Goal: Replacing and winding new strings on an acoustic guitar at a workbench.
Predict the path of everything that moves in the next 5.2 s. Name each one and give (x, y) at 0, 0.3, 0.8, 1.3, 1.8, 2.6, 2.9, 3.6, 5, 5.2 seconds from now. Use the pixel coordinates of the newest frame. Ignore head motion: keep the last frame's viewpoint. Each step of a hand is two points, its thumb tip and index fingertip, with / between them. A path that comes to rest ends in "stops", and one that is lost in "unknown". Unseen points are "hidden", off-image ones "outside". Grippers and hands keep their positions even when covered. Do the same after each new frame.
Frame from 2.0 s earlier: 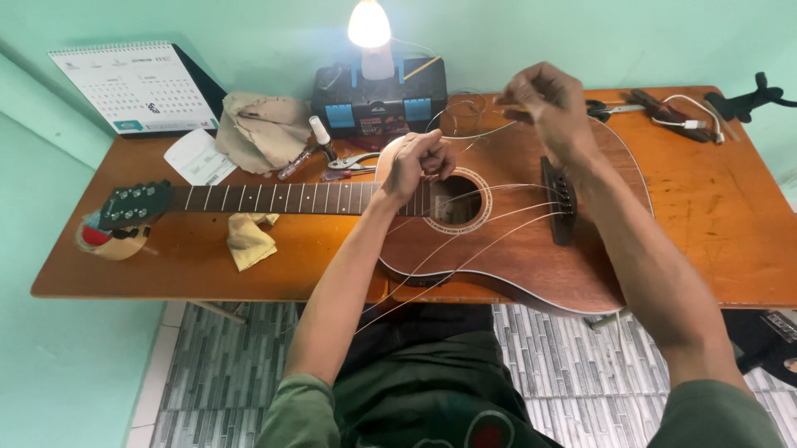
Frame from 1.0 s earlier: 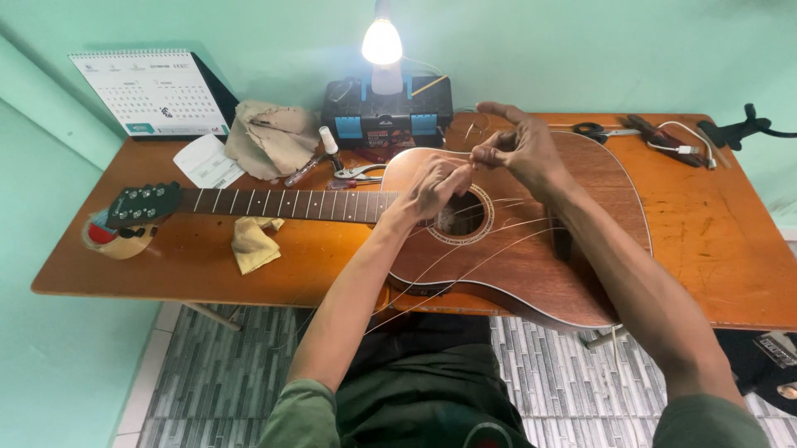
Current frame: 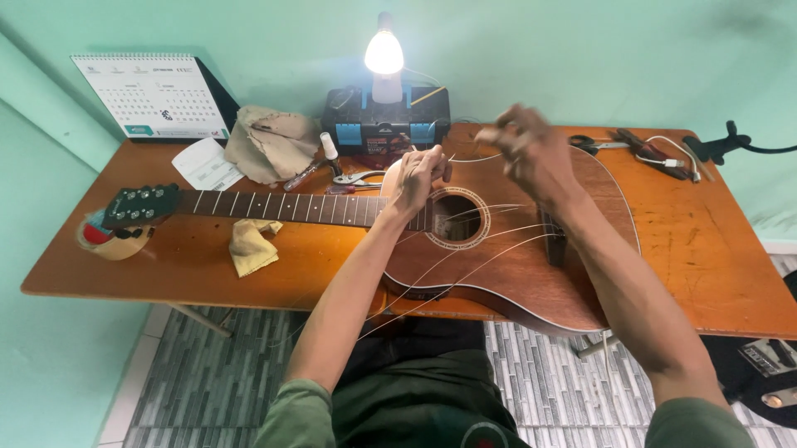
thin guitar string: (468, 158) (464, 161) (471, 157) (482, 154) (470, 153) (470, 158) (471, 160) (476, 159) (484, 157) (473, 154)
left hand: (441, 148)/(435, 180) (462, 165)/(451, 192) (466, 166)/(451, 200) (440, 150)/(443, 188) (459, 167)/(447, 194) (468, 179)/(444, 202) (471, 183)/(447, 206) (456, 163)/(448, 194) (480, 169)/(471, 194) (450, 141)/(501, 146)
right hand: (497, 136)/(483, 136) (468, 167)/(455, 155) (479, 135)/(477, 135) (510, 99)/(523, 98) (489, 135)/(483, 135) (470, 154)/(465, 119) (466, 155)/(467, 144) (517, 120)/(504, 116) (496, 126)/(503, 128) (464, 192)/(460, 113)

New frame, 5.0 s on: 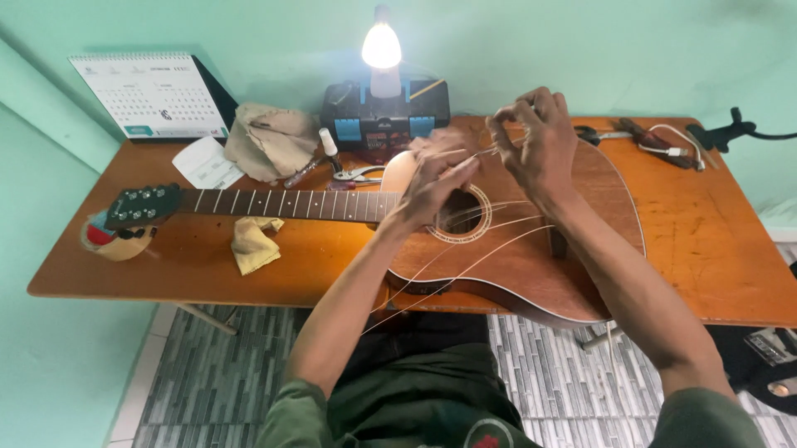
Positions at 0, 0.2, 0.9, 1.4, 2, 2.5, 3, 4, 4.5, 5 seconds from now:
thin guitar string: (483, 152) (472, 149) (501, 159) hidden hidden hidden (351, 230) (388, 312) (369, 255) (369, 250)
left hand: (478, 163)/(470, 189) (447, 137)/(499, 140) (478, 195)/(496, 231) (300, 184)/(376, 192) (168, 304)/(119, 329) (257, 233)/(236, 211) (94, 224)/(20, 236) (373, 343)/(390, 323) (367, 250)/(379, 253) (356, 248)/(367, 259)
right hand: (495, 119)/(502, 122) (464, 187)/(458, 108) (518, 152)/(505, 125) (524, 164)/(507, 151) (565, 127)/(557, 130) (416, 283)/(381, 269) (507, 210)/(511, 241) (424, 334)/(401, 320) (435, 122)/(434, 120) (414, 80)/(416, 94)

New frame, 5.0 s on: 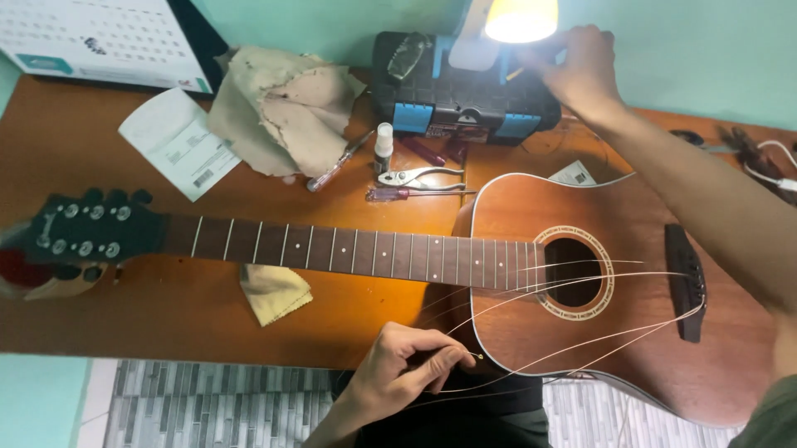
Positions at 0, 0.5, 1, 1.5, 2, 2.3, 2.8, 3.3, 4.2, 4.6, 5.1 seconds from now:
thin guitar string: (478, 356) (487, 347) (480, 382) (606, 300) (688, 248) (670, 247) (680, 255) (680, 259) (662, 254) (659, 250) (670, 254)
small black bridge pin: hidden hidden (561, 52) (744, 238) (721, 270) (724, 267) (723, 260) (718, 256) (721, 271) (716, 267) (705, 264)
left hand: (462, 355)/(472, 364) (475, 342)/(482, 354) (471, 378)/(473, 387) (734, 239)/(710, 245) (686, 253)/(687, 250) (670, 247)/(664, 241) (683, 255)/(668, 254) (683, 259)/(677, 255) (664, 251)/(652, 248) (656, 251)/(653, 250) (667, 256)/(665, 255)
right hand: (514, 46)/(509, 67) (498, 63)/(516, 63) (559, 59)/(567, 49) (754, 217)/(763, 212) (729, 257)/(744, 239) (727, 255)/(742, 243) (726, 258)/(739, 238) (725, 257)/(764, 219) (728, 276)/(755, 243) (714, 265)/(745, 235) (706, 265)/(714, 231)

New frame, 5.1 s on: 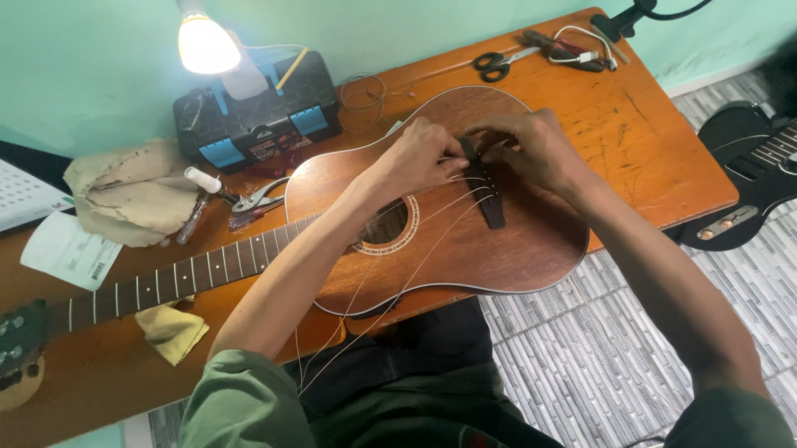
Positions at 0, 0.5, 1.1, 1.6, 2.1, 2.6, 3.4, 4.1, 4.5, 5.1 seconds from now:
thin guitar string: (466, 163) (466, 163) (463, 164) (463, 164) (461, 164) (427, 163) (404, 169) (339, 201) hidden hidden
left hand: (463, 165)/(465, 165) (462, 164)/(463, 169) (461, 163)/(460, 169) (444, 163)/(437, 167) (448, 161)/(433, 167) (388, 160)/(393, 169) (353, 185)/(350, 190) (222, 229)/(258, 223) unknown
right hand: (484, 159)/(466, 131) (472, 158)/(460, 142) (489, 161)/(461, 135) (484, 152)/(452, 143) (482, 151)/(442, 133) (481, 140)/(414, 118) (478, 122)/(466, 120) (498, 143)/(468, 115) (486, 188)/(473, 130) (475, 224)/(453, 97)

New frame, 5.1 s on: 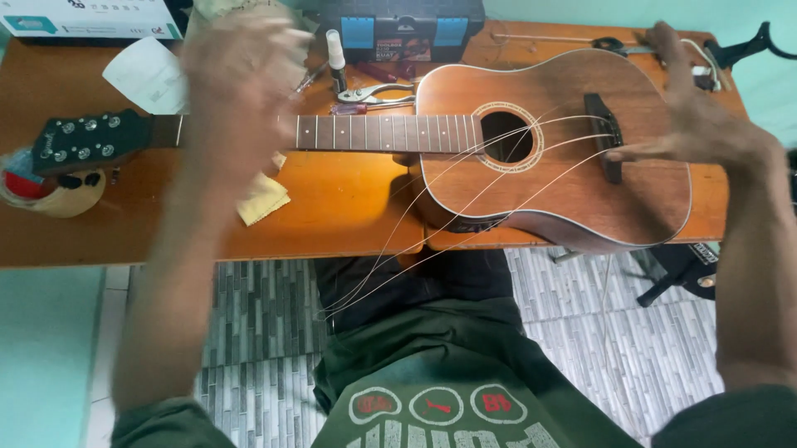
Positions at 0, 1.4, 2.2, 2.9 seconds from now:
bunch of loose guitar strings: (461, 180) hidden (405, 88) (471, 89)
left hand: (275, 87)/(292, 35) (379, 304)/(397, 281) (389, 312)/(408, 296) (421, 231)/(439, 213)

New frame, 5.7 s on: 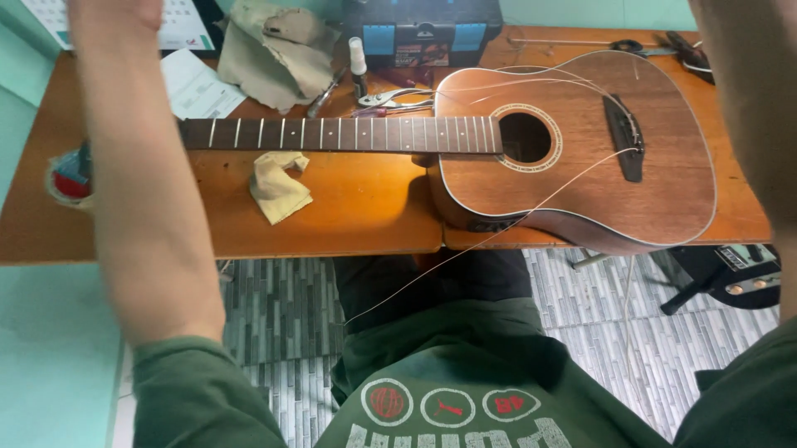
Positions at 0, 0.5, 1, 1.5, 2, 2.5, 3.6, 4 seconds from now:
brown acoustic guitar: (543, 149) (543, 149) (543, 149) (543, 149) (543, 149) (543, 149) (542, 147) (593, 160)
thick bronze guitar string: (492, 236) (492, 236) (492, 236) (492, 236) (502, 242) (397, 193) (357, 150) (399, 165)
left hand: (280, 12)/(305, 4) (261, 31)/(255, 19) unknown

